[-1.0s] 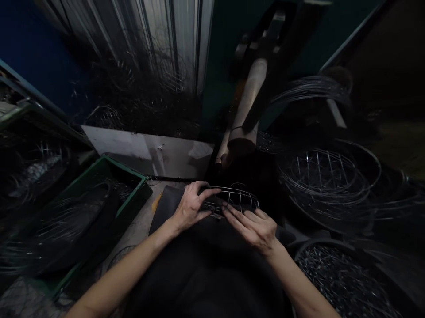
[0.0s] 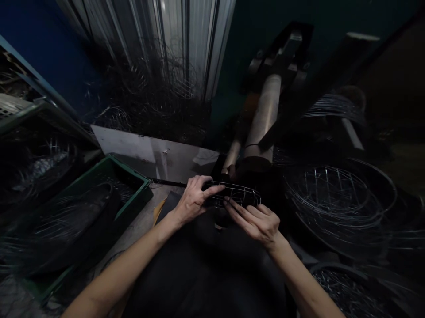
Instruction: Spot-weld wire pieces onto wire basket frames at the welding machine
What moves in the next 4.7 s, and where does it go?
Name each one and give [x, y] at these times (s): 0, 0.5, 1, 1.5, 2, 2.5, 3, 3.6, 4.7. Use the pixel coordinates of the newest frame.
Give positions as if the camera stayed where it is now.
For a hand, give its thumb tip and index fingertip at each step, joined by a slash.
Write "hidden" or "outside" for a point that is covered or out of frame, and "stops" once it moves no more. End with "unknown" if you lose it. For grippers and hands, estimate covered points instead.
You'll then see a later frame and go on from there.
short bent wire piece: [224, 197] [226, 190] [230, 194] [225, 194] [227, 196] [229, 198] [232, 200] [233, 195] [233, 195]
right hand: [235, 210]/[225, 206] [235, 203]/[226, 199] [231, 208]/[227, 198] [233, 203]/[224, 196] [233, 205]/[226, 200] [248, 231]/[246, 231] [233, 207]/[233, 205] [235, 204]/[235, 202] [233, 201]/[235, 200]

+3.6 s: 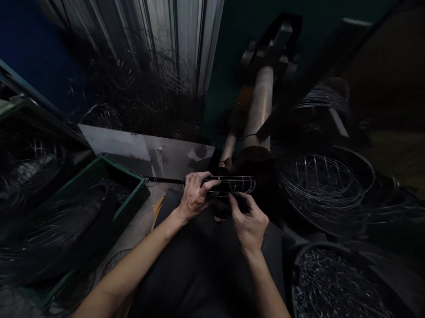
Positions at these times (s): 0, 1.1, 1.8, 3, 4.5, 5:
round wire basket frame: [228, 185] [231, 186] [232, 185] [234, 182] [219, 184] [217, 220]
left hand: [215, 195]/[219, 182] [217, 193]/[219, 181] [218, 194]/[217, 181] [220, 190]/[218, 176] [196, 187]/[200, 172] [196, 212]/[197, 191]
right hand: [232, 197]/[232, 195] [230, 195]/[231, 194] [232, 194]/[234, 193] [233, 189]/[235, 189] [304, 279]/[309, 291] unknown

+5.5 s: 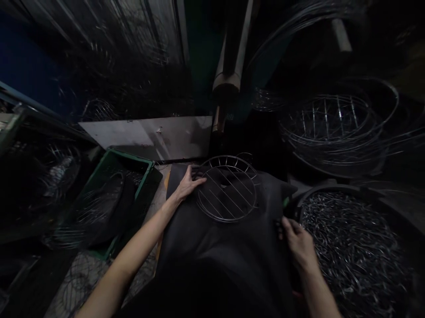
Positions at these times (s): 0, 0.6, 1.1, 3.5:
round wire basket frame: [227, 188] [223, 180] [230, 176] hidden
left hand: [207, 178]/[201, 167] [211, 178]/[211, 162] [218, 180]/[221, 162] unknown

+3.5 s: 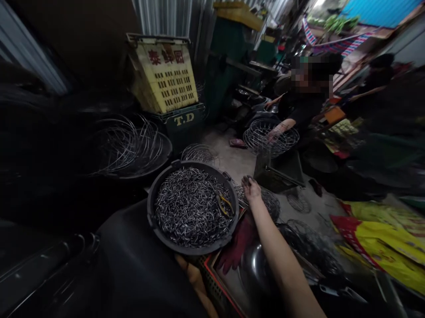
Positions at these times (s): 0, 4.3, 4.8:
right hand: [249, 173]/[246, 173] [182, 266]/[170, 256] unknown

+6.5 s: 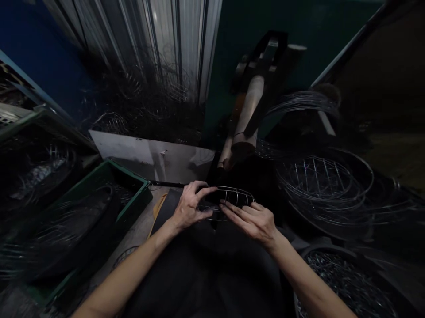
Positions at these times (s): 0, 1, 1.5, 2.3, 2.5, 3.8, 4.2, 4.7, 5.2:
round wire basket frame: [226, 203] [228, 199] [227, 197] [227, 198] [227, 198] [232, 189] [234, 188] [235, 187] [233, 184]
short bent wire piece: [220, 202] [226, 214] [235, 213] [223, 201] [222, 201] [228, 193] [229, 190] [229, 189] [229, 186]
left hand: [209, 207]/[215, 189] [210, 203]/[213, 185] [212, 201]/[215, 184] [214, 205]/[220, 188] [214, 206]/[220, 189] [218, 196]/[221, 180] [220, 194]/[222, 178] [222, 194]/[225, 178] [222, 192]/[225, 176]
right hand: [233, 212]/[217, 208] [226, 221]/[226, 218] [235, 220]/[237, 218] [230, 206]/[223, 202] [229, 207]/[223, 203] [232, 199]/[227, 195] [234, 197]/[228, 193] stops

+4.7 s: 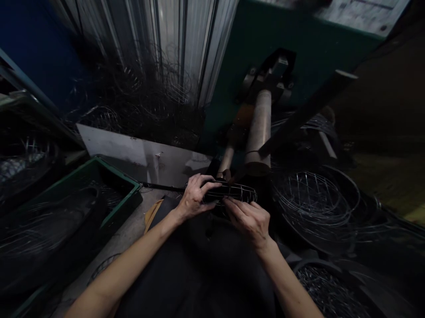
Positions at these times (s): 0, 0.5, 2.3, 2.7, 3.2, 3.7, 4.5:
round wire basket frame: [229, 194] [228, 191] [217, 222] [218, 221] [227, 215] [230, 201] [225, 189]
short bent wire piece: hidden hidden hidden [222, 222] [222, 207] [227, 198] [222, 185]
left hand: [215, 201]/[220, 185] [216, 199]/[220, 183] [201, 216]/[208, 197] [207, 220]/[218, 203] [208, 215]/[216, 197] [212, 208]/[219, 190] [210, 196]/[214, 178]
right hand: [229, 204]/[222, 200] [229, 203]/[224, 199] [283, 305]/[274, 293] [230, 233]/[228, 223] [229, 220]/[217, 213] [231, 215]/[219, 205] [224, 202]/[215, 193]

